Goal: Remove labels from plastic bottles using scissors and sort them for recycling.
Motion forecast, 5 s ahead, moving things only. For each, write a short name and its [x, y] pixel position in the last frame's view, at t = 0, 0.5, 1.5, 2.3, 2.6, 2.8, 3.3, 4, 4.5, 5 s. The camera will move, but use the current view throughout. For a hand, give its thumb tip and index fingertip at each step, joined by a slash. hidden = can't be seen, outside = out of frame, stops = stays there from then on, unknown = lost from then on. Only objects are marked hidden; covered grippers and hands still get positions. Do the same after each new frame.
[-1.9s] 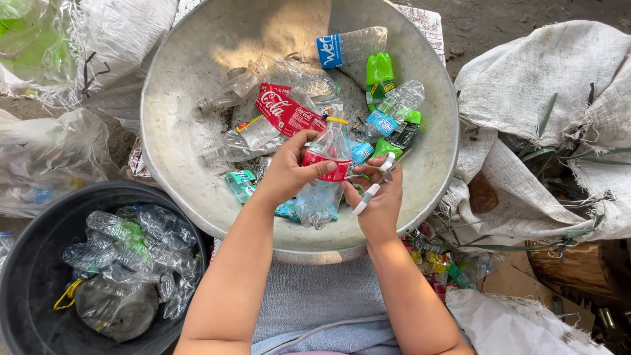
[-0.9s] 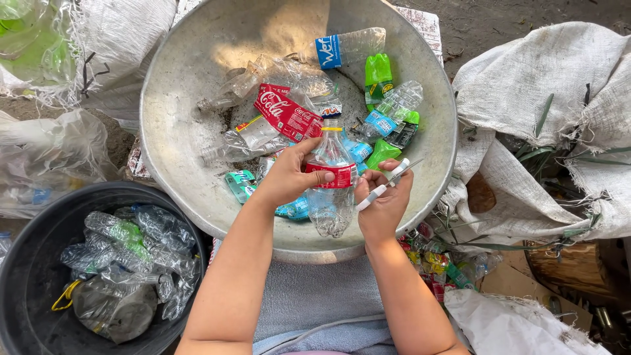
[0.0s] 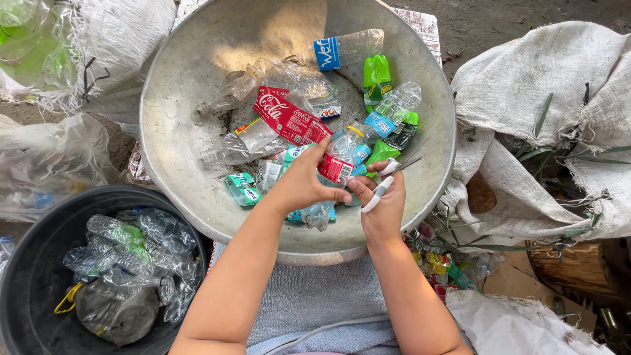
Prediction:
white-handled scissors: [389, 176] [396, 175] [419, 171] [383, 176] [399, 180] [399, 176] [391, 178] [414, 178] [403, 176] [380, 169]
clear bottle with yellow neck ring: [334, 175] [340, 175] [329, 173] [342, 174] [336, 169] [335, 173] [336, 169] [303, 142] [266, 122] [265, 121]
small red Coca-Cola label: [336, 170] [338, 176] [349, 163] [353, 171] [357, 169] [356, 172] [361, 181] [346, 164] [347, 161] [330, 189]
left hand: [353, 203]/[328, 138] [347, 200]/[341, 144] [332, 195]/[338, 143] [337, 174]/[348, 146] [336, 164]/[336, 130] [337, 164]/[335, 129] [348, 181]/[347, 142] [290, 135]/[289, 127] [248, 123]/[246, 114] [251, 122]/[248, 112]
right hand: [351, 181]/[378, 166] [350, 185]/[379, 169] [375, 169]/[403, 164] [349, 178]/[386, 165] [367, 175]/[398, 168] [360, 179]/[390, 168] [354, 179]/[386, 165] [371, 171]/[406, 168] [371, 167]/[401, 161] [350, 170]/[374, 161]

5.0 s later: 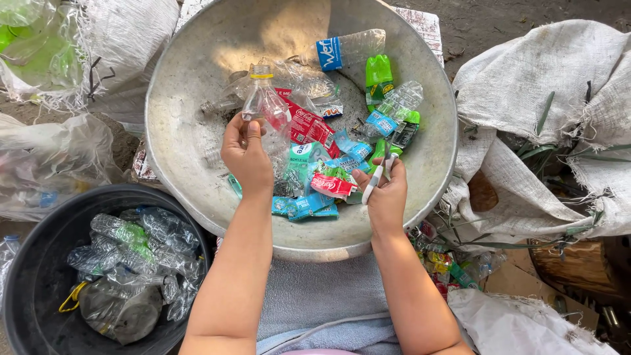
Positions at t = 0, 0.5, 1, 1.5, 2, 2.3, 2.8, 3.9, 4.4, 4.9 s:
white-handled scissors: [381, 168] [377, 172] [410, 175] [447, 205] [441, 193] [402, 181] [375, 175] [340, 183] [348, 180] [344, 180]
clear bottle with yellow neck ring: [267, 120] [111, 193] hidden hidden hidden hidden hidden hidden hidden hidden
crumpled clear bottle (light-blue label): [394, 108] [394, 108] [394, 108] [402, 118] [389, 109] [363, 109] [360, 150] [317, 123] [327, 130] [319, 128]
light-blue label: [382, 123] [382, 123] [382, 123] [390, 131] [380, 119] [352, 109] [361, 161] [317, 128] [327, 134] [319, 131]
left hand: [254, 122]/[251, 112] [95, 196]/[75, 173] [233, 180]/[208, 156] [373, 148]/[369, 136] [371, 136]/[361, 122] [338, 109]/[330, 97] [359, 133]/[330, 106] [315, 154]/[311, 145] [323, 167]/[307, 133] [317, 159]/[309, 134]
right hand: [351, 169]/[375, 161] [355, 176]/[371, 163] [381, 166]/[396, 162] [429, 187]/[434, 174] [413, 180]/[420, 166] [374, 173]/[401, 161] [351, 174]/[383, 157] [346, 195]/[326, 209] [350, 191]/[333, 207] [350, 191]/[334, 210]

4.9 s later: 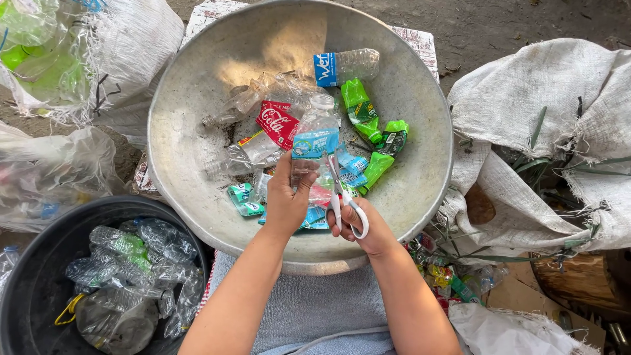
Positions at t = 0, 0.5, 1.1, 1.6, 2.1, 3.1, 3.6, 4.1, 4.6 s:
white-handled scissors: [340, 191] [342, 193] [340, 193] [348, 191] [389, 187] [377, 193] [367, 190] [379, 188] [381, 191]
crumpled clear bottle (light-blue label): [314, 141] [318, 143] [317, 141] [330, 150] [341, 167] [325, 176] [283, 152] [48, 239] hidden
light-blue label: [314, 144] [318, 147] [317, 145] [330, 154] [342, 166] [338, 182] [337, 211] stops
left hand: [313, 172]/[305, 147] [315, 174]/[307, 146] [310, 173]/[287, 136] [319, 177]/[303, 141] [323, 183]/[318, 148] [304, 183]/[320, 162] [272, 162]/[270, 158] [30, 256]/[6, 243] [234, 142]/[211, 113]
right hand: [346, 203]/[331, 221] [335, 209]/[335, 217] [329, 214]/[336, 222] [337, 210]/[340, 219] [345, 193]/[373, 175] [347, 195]/[374, 179] [340, 191]/[365, 175] [355, 194]/[371, 177] [357, 196]/[372, 179]

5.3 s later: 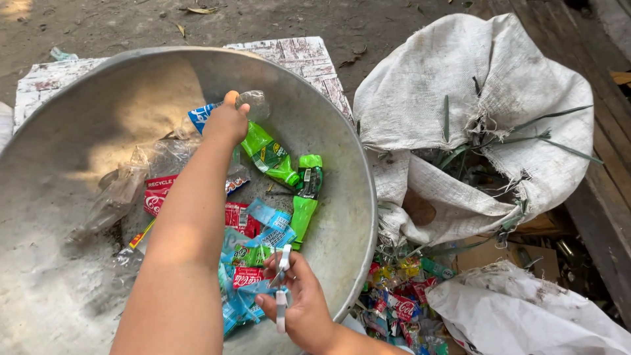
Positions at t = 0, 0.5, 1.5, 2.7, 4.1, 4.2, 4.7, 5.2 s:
white-handled scissors: [282, 281] [283, 287] [212, 314] [220, 291] [250, 288] [273, 294] [291, 283] [282, 281]
clear Wet water bottle: [237, 109] [157, 180] [134, 256] [178, 244] [194, 248] [191, 250] [240, 269] [227, 275]
dark-blue Wet label: [203, 117] [144, 163] [124, 257] [170, 248] [185, 258] [181, 259] [230, 283] [212, 289]
left hand: [242, 107]/[236, 100] [183, 205]/[139, 172] [190, 279]/[143, 255] [212, 287]/[165, 249] [215, 299]/[182, 258] [214, 301]/[180, 260] [232, 320]/[220, 277] [217, 291]/[211, 268]
right hand: [258, 302]/[270, 261] [250, 310]/[261, 273] [213, 350]/[230, 343] [210, 329]/[232, 325] [224, 333]/[241, 321] [230, 354]/[243, 280] [248, 280]/[282, 265] [241, 288]/[271, 265]

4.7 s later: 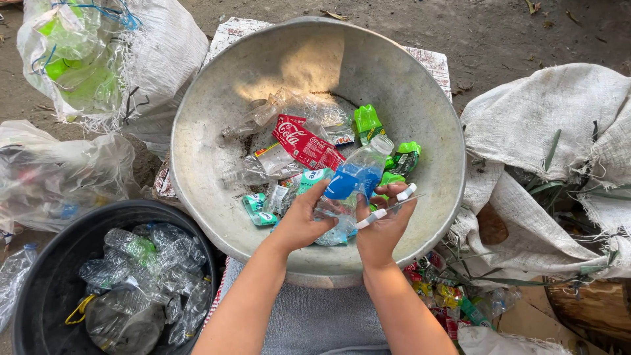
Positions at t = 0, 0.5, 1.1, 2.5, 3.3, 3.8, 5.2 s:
white-handled scissors: [390, 206] [385, 202] [404, 181] [380, 189] [431, 207] [436, 235] [382, 182]
clear Wet water bottle: [353, 184] [339, 189] [320, 196] [291, 174] [144, 263] stops
dark-blue Wet label: [354, 182] [336, 183] [338, 180] [313, 194] stops
green Mountain Dew bottle: [401, 163] [401, 163] [401, 163] [401, 163] [401, 163] [412, 164] [362, 154]
left hand: [331, 218]/[339, 183] [329, 194]/[330, 177] [312, 183]/[313, 177] [290, 180]/[264, 156] [222, 186]/[183, 161] [394, 193]/[388, 171] [350, 198]/[335, 183]
right hand: [357, 193]/[391, 189] [352, 196]/[381, 188] [369, 199]/[372, 171] [350, 186]/[374, 176] [406, 192]/[414, 180] [403, 224]/[426, 190] [358, 176]/[382, 169]

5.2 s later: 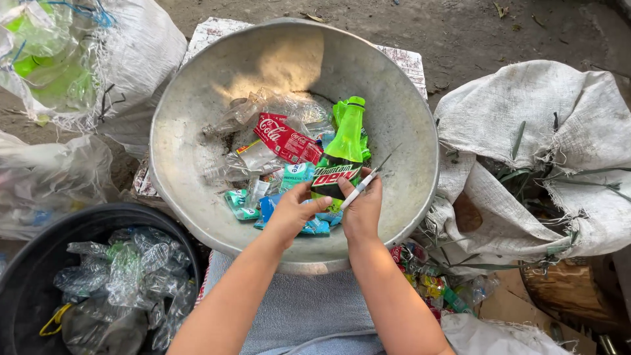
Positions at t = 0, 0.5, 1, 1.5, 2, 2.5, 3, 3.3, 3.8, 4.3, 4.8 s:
white-handled scissors: [365, 182] [359, 181] [300, 206] [302, 205] [306, 202] [313, 201] [319, 199] [306, 200] [307, 203] [309, 201] [316, 198]
green Mountain Dew bottle: [342, 156] [283, 139] [257, 125] [263, 123] [265, 127] [255, 127] [254, 128] [262, 125] [274, 126] [279, 126] [298, 130]
left hand: [333, 200]/[319, 185] [277, 172]/[280, 167] [264, 172]/[257, 160] [267, 174]/[260, 160] [283, 178]/[271, 161] [283, 177]/[269, 161] [288, 178]/[272, 160] [284, 177]/[271, 156] [288, 181]/[273, 159] [291, 181]/[276, 159] [303, 188]/[289, 163]
right hand: [340, 177]/[364, 170] [338, 192]/[326, 180] [300, 222]/[299, 241] [313, 213]/[299, 243] [317, 216]/[297, 239] [349, 204]/[310, 242] [362, 192]/[319, 241] [316, 219]/[304, 235] [300, 224]/[307, 233] [301, 220]/[310, 232] [313, 216]/[315, 227]

